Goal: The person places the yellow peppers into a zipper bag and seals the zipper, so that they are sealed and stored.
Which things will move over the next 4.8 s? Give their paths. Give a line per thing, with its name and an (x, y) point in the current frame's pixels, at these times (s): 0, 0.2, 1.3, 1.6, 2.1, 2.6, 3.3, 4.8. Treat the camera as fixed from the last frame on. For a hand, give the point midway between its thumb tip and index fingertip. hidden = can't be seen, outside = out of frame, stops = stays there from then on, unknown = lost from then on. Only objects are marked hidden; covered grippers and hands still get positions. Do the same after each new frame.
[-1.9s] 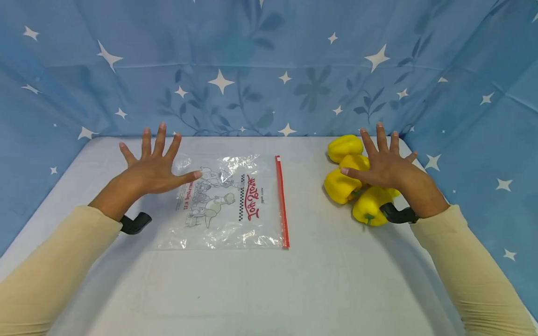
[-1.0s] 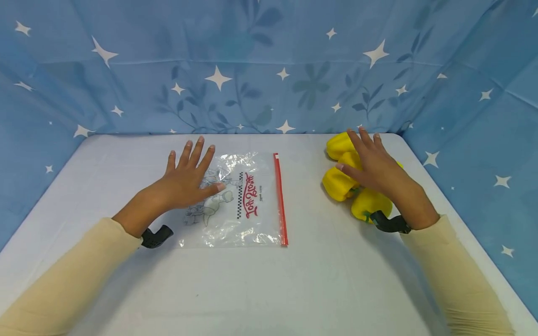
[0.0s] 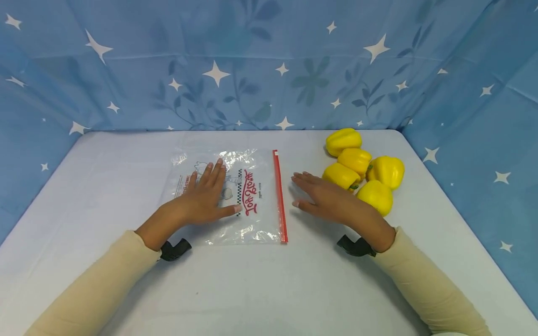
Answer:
left hand: (236, 186) (237, 190) (249, 206) (248, 207) (246, 209) (244, 210) (247, 212) (255, 213)
right hand: (298, 193) (292, 199) (283, 208) (283, 207) unknown

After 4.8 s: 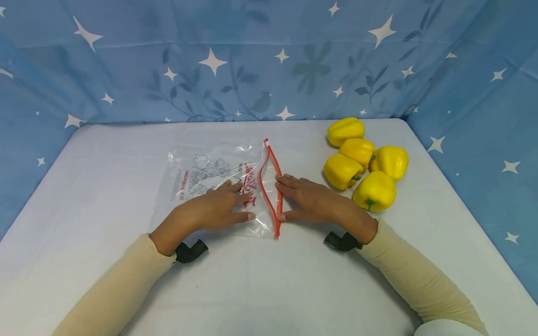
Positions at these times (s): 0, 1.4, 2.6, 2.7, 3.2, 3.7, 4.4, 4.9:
left hand: (255, 207) (273, 194) (268, 202) (268, 202) unknown

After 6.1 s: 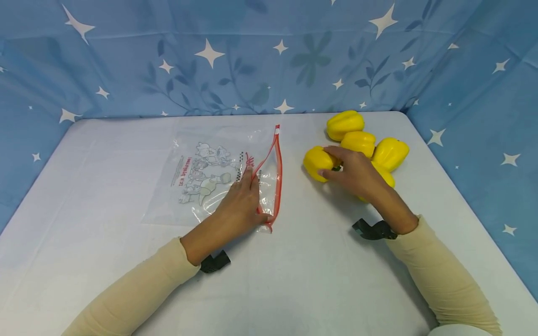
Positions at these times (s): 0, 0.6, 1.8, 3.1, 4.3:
yellow bell pepper: (319, 163) (302, 165) (278, 175) (270, 168) (257, 163)
right hand: (327, 161) (311, 162) (284, 170) (284, 157) (276, 154)

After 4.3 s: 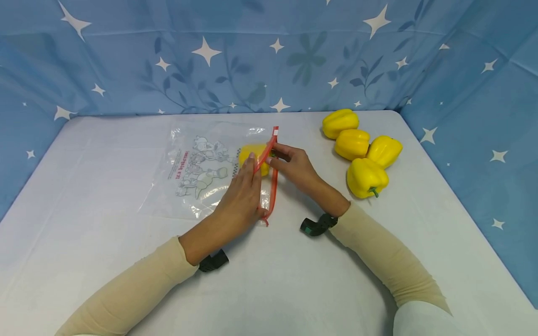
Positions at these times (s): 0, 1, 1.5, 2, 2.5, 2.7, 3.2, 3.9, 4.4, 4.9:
yellow bell pepper: (254, 160) (252, 158) (246, 157) (237, 158) (226, 161) stops
right hand: (272, 151) (278, 155) (270, 156) (261, 159) (254, 162) (253, 162) (263, 158) (319, 154) (371, 153) (405, 174)

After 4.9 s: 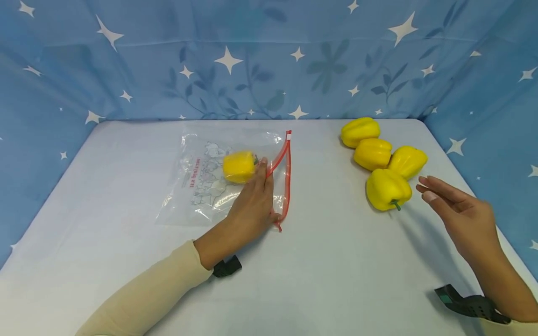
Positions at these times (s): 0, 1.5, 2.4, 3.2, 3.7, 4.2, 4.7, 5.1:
yellow bell pepper: (388, 189) (373, 182) (331, 173) (296, 176) (284, 173) (278, 173) stops
right hand: (430, 187) (387, 175) (345, 166) (307, 171) (294, 168) (289, 164) (308, 162) (302, 167)

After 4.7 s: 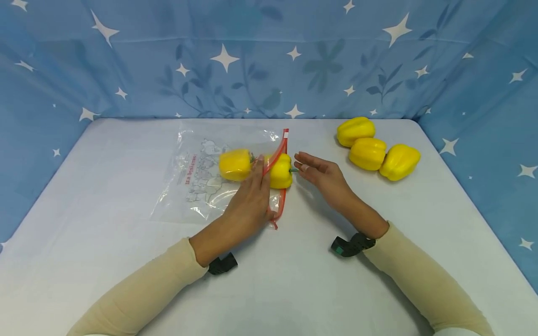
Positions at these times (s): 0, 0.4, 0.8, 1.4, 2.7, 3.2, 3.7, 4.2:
yellow bell pepper: (235, 164) (235, 164) (231, 165) (224, 164) (208, 163) stops
yellow bell pepper: (277, 171) (273, 171) (265, 170) (259, 169) (244, 166) stops
right hand: (303, 160) (297, 166) (288, 168) (284, 167) (269, 169) (279, 167) (302, 166) (330, 160)

